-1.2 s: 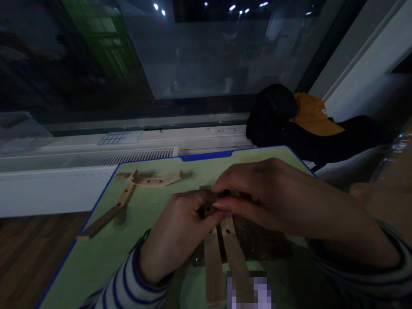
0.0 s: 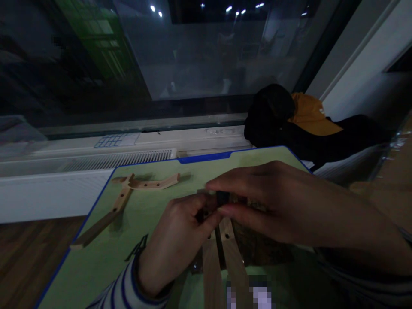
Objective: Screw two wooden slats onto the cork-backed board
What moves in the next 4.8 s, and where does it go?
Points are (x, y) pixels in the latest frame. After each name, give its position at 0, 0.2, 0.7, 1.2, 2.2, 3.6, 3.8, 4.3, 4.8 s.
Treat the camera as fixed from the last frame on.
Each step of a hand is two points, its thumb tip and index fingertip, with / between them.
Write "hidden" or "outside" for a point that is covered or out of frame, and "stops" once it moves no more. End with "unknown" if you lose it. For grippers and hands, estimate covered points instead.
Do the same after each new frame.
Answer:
left hand: (219, 209)/(218, 216) (220, 210)/(218, 216) (220, 211)/(221, 218) (219, 212)/(219, 225) (216, 212)/(221, 229) (212, 217)/(217, 227) (212, 214)/(222, 217) (211, 215)/(215, 232) (211, 209)/(218, 221)
right hand: (225, 209)/(207, 197) (228, 205)/(207, 203) (223, 204)/(217, 197) (223, 209)/(212, 210) (221, 211)/(210, 205) (225, 209)/(218, 202) (227, 209)/(215, 200) (224, 215)/(220, 211) (236, 208)/(215, 217)

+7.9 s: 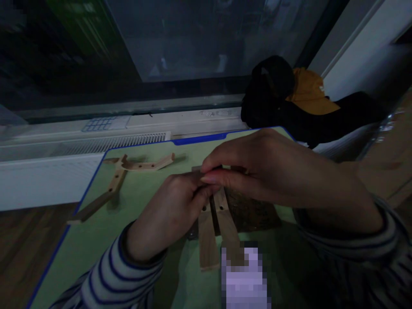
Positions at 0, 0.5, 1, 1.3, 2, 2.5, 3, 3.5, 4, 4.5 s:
small black screwdriver: hidden (216, 177) (220, 172) (221, 169) (220, 170) (221, 167) (222, 168) (214, 174) (221, 171) (219, 172)
left hand: (213, 185)/(211, 202) (217, 186)/(226, 185) (204, 185)/(211, 163) (214, 196)/(220, 170) (214, 191)/(219, 168) (218, 180)/(219, 181) (218, 185)/(220, 191) (217, 185)/(220, 188) (216, 185)/(217, 189) (214, 186)/(222, 191)
right hand: (209, 181)/(205, 179) (228, 180)/(208, 188) (228, 174)/(218, 178) (225, 173)/(223, 175) (223, 175)/(224, 176) (219, 177)/(221, 170) (228, 175)/(226, 176) (229, 179)/(216, 182) (224, 180)/(222, 179) (230, 175)/(229, 182)

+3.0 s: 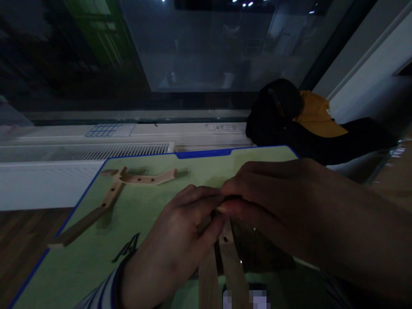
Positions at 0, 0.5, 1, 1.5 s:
small black screwdriver: (231, 197) (222, 207) (229, 201) (227, 203)
right hand: (238, 206)/(236, 208) (240, 216)/(225, 218) (233, 213)/(231, 212) (241, 208)/(240, 217)

